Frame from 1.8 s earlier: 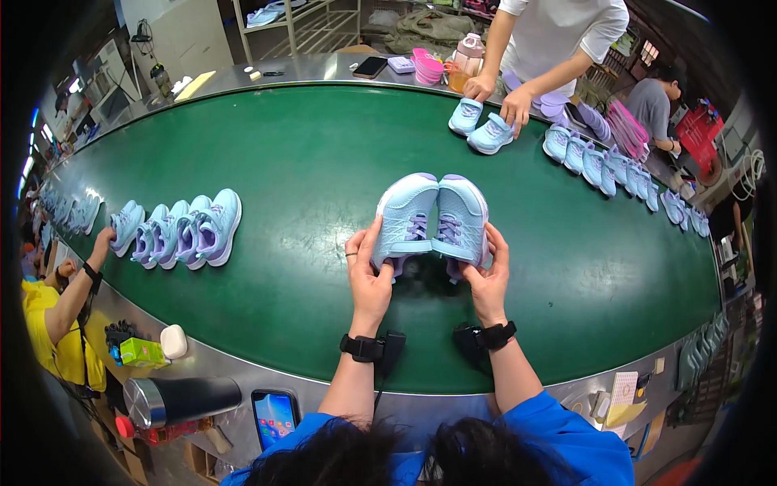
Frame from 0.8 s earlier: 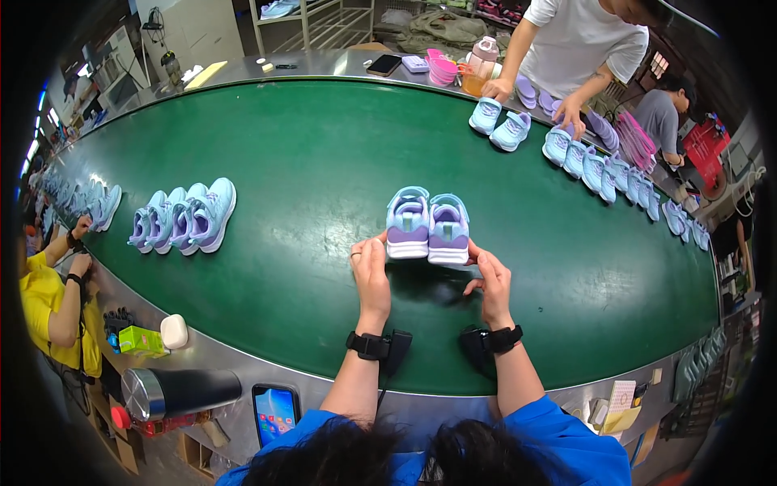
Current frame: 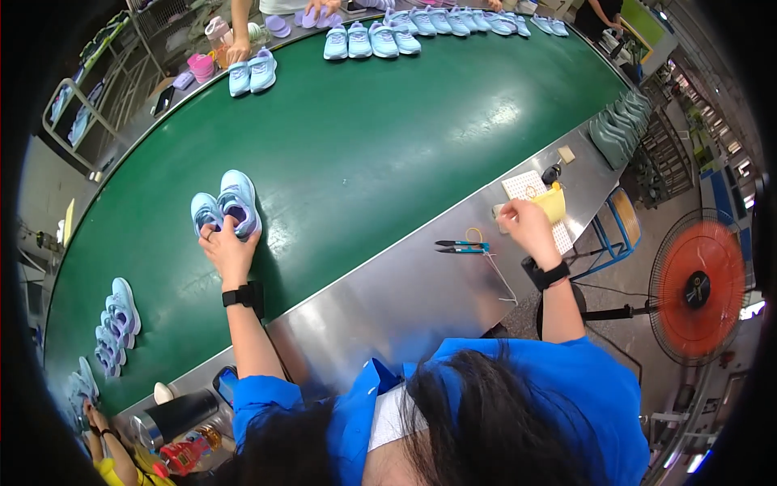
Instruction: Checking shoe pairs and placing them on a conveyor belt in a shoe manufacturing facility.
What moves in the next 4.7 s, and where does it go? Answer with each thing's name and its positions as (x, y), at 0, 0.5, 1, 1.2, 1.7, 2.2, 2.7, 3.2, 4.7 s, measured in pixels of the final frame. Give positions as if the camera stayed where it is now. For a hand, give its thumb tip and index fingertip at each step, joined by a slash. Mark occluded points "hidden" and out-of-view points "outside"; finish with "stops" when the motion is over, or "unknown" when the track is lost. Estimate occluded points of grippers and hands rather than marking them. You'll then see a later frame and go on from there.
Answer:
light blue and purple sneaker: (206, 215) (295, 293) (318, 311) (317, 310) (318, 309) (319, 316) (321, 318) (319, 316) (135, 322)
light blue and purple sneaker: (239, 203) (337, 292) (358, 302) (358, 301) (358, 301) (363, 302) (365, 303) (363, 304) (154, 313)
light blue and purple sneaker: (262, 70) (262, 70) (262, 70) (262, 70) (262, 70) (262, 70) (262, 70) (262, 70) (225, 92)
light blue and purple sneaker: (239, 78) (239, 78) (239, 78) (239, 78) (239, 78) (239, 78) (239, 78) (239, 78) (189, 110)
teal and black thread snips: (464, 247) (424, 261) (375, 298) (370, 296) (380, 273) (391, 309) (391, 323) (402, 298) hidden
left hand: (254, 232)/(236, 226) (357, 339)/(332, 327) (386, 347)/(365, 342) (386, 346)/(365, 341) (386, 346)/(366, 343) (382, 357)/(377, 353) (387, 357)/(382, 351) (384, 358)/(377, 355) (308, 224)/(315, 227)
right hand: (497, 220)/(503, 213) (431, 263)/(432, 265) (379, 310)/(381, 297) (375, 309)/(379, 298) (379, 290)/(385, 284) (394, 318)/(404, 321) (391, 335)/(410, 334) (393, 309)/(411, 324) (202, 128)/(198, 126)

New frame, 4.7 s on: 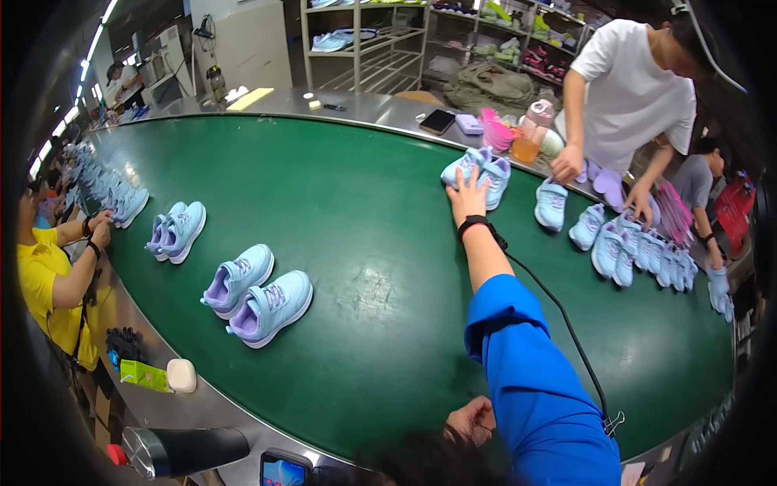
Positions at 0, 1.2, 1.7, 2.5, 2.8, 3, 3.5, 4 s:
light blue and purple sneaker: (494, 182) outside outside outside outside outside outside outside
light blue and purple sneaker: (464, 168) (503, 448) (497, 464) (513, 477) (511, 470) (307, 297) stops
teal and black thread snips: hidden (582, 468) (582, 468) (582, 468) (582, 468) (582, 468) (585, 458) outside
left hand: (495, 407)/(495, 412) outside/(439, 485) outside outside outside outside outside outside
right hand: (454, 194)/(450, 186) (534, 475)/(522, 475) outside/(520, 478) outside outside outside/(571, 485) (593, 478)/(597, 474) outside

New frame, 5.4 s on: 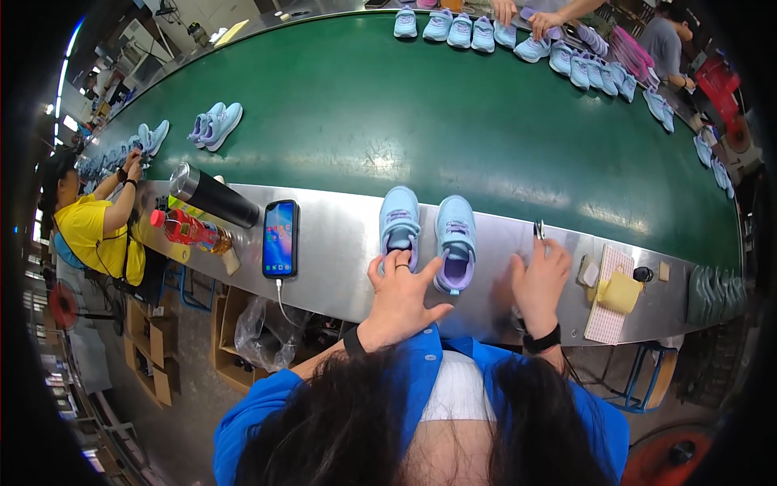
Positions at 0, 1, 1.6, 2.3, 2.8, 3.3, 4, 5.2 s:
light blue and purple sneaker: (399, 226) (234, 111) stops
light blue and purple sneaker: (438, 24) (438, 24) (412, 18) (405, 106) (422, 162) (439, 246) (455, 235) (270, 105)
light blue and purple sneaker: (406, 22) (406, 22) (382, 18) (422, 115) (470, 157) (511, 249) (507, 246) (313, 87)
teal and black thread snips: (540, 237) hidden hidden hidden (583, 264) stops
left hand: (445, 304)/(440, 261) (410, 120)/(411, 124) (430, 147)/(431, 151) (410, 144)/(397, 126) (424, 200)/(432, 183) (418, 280)/(420, 238) (434, 261)/(437, 243) (423, 111)/(422, 118)
right hand: (529, 255)/(551, 236) (442, 123)/(449, 115) (399, 35)/(419, 31) (457, 158)/(466, 158) (485, 198)/(472, 194) (517, 273)/(522, 232) (521, 261)/(505, 249) (502, 196)/(497, 188)

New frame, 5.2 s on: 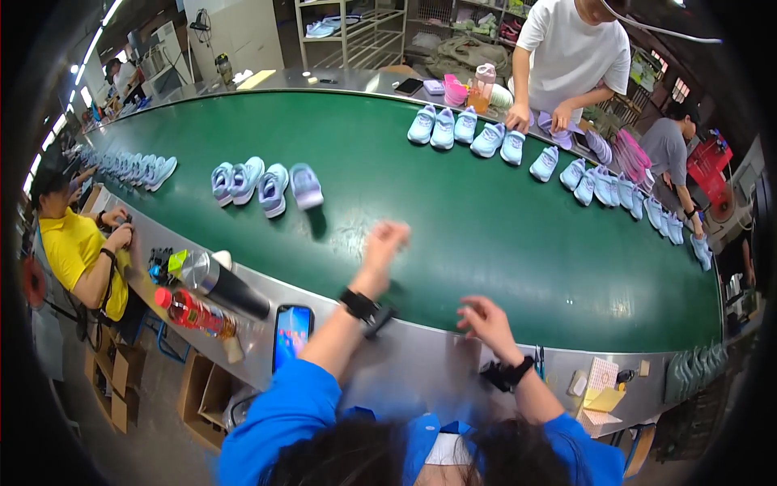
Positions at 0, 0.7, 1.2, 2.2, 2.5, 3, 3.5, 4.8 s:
light blue and purple sneaker: (306, 186) (292, 203) stops
light blue and purple sneaker: (443, 128) (433, 125) (431, 174) (461, 262) (456, 282) (452, 359) (466, 368) (464, 365)
light blue and purple sneaker: (421, 124) (409, 122) (424, 203) (478, 295) (499, 302) (513, 366) (507, 373) (501, 374)
teal and black thread snips: (539, 362) (539, 362) (539, 362) (539, 362) (539, 362) (539, 362) (539, 362) (518, 351)
left hand: (403, 227)/(401, 233) (395, 234)/(391, 228) (363, 218)/(357, 208) (449, 272)/(448, 272) (447, 309)/(459, 303) (430, 396)/(437, 364) (467, 402)/(452, 382) (505, 428)/(504, 413)
right hand: (467, 310)/(463, 301) (413, 138)/(434, 136) (462, 215)/(461, 199) (481, 303)/(497, 303) (509, 318)/(501, 303) (519, 393)/(537, 368) (533, 388)/(526, 374) (525, 364)/(526, 360)

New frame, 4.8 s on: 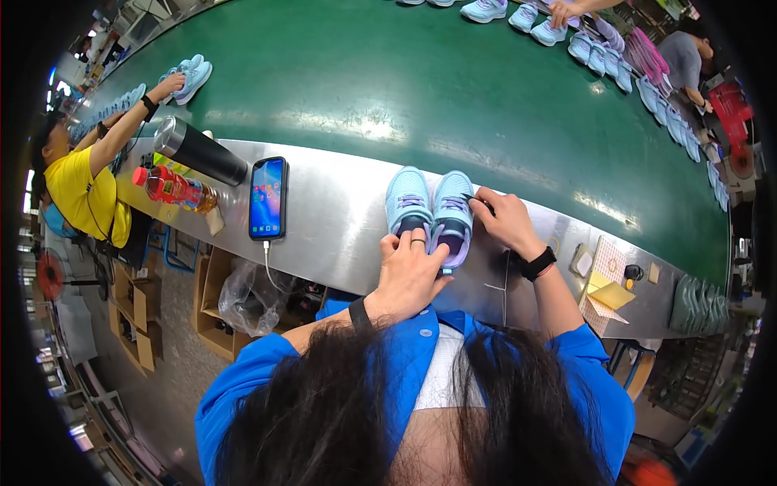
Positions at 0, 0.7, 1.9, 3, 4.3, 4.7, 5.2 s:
light blue and purple sneaker: (409, 204) (409, 198) (250, 65) stops
light blue and purple sneaker: (452, 219) (451, 221) (273, 68) stops
light blue and purple sneaker: outside outside outside outside outside outside (381, 53)
light blue and purple sneaker: outside outside outside outside outside outside (422, 54)
light blue and purple sneaker: outside outside outside outside (455, 11) (518, 90) (518, 90)
light blue and purple sneaker: (483, 10) (483, 10) (483, 10) (483, 10) outside (485, 54) (475, 53)
teal and black thread snips: (481, 203) (496, 186) (582, 243) stops
left hand: (447, 278)/(442, 256) (436, 272)/(432, 250) (430, 94)/(431, 100) (380, 76)/(355, 67) (411, 72)/(383, 55) (414, 73)/(385, 56) (403, 71)/(377, 63)
right hand: (472, 203)/(477, 203) (492, 188)/(492, 194) (444, 75)/(443, 63) (447, 32)/(424, 13) (499, 14)/(485, 1) (522, 38)/(506, 36) (389, 51)/(384, 33)

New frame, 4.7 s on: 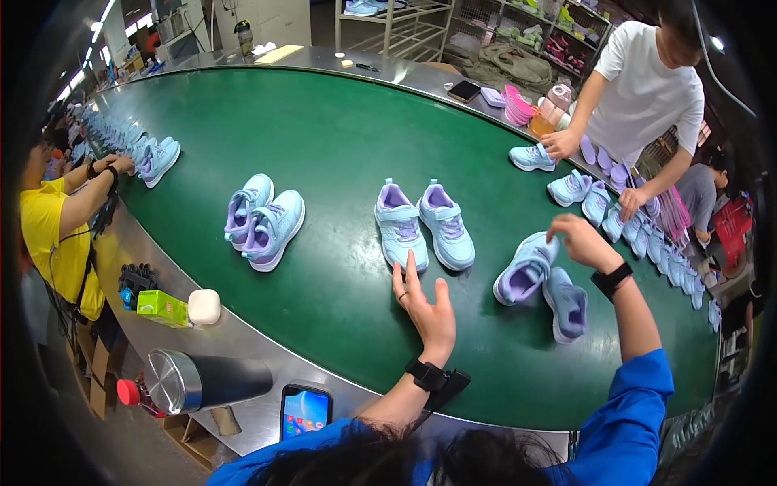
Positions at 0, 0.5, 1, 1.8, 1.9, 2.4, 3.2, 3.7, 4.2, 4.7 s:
light blue and purple sneaker: (401, 226) (401, 225) (458, 244) (520, 262) (543, 287) (556, 405) (518, 438) (507, 441) (419, 312) (372, 275)
light blue and purple sneaker: (446, 226) (447, 231) (391, 238) (468, 255) (491, 270) (502, 386) (473, 432) (476, 431) (371, 293) (320, 263)
light blue and purple sneaker: (566, 305) (566, 305) (566, 305) (566, 305) (566, 305) (566, 305) (566, 305) (566, 305) (566, 305) (514, 261)
left hand: (440, 282)/(410, 252) (428, 280)/(398, 261) (429, 273)/(410, 250) (454, 284)/(452, 277) (478, 293)/(482, 282) (498, 433)/(501, 413) (470, 473)/(469, 462) outside/(509, 479) (443, 412)/(444, 391) (494, 480)/(495, 463)
right hand: (568, 240)/(552, 237) (413, 238)/(412, 205) (481, 253)/(487, 234) (539, 287)/(536, 269) (559, 310)/(557, 292) (568, 444)/(573, 414) (551, 470)/(549, 449) (546, 465)/(537, 457) (547, 402)/(545, 390) (509, 278)/(503, 256)

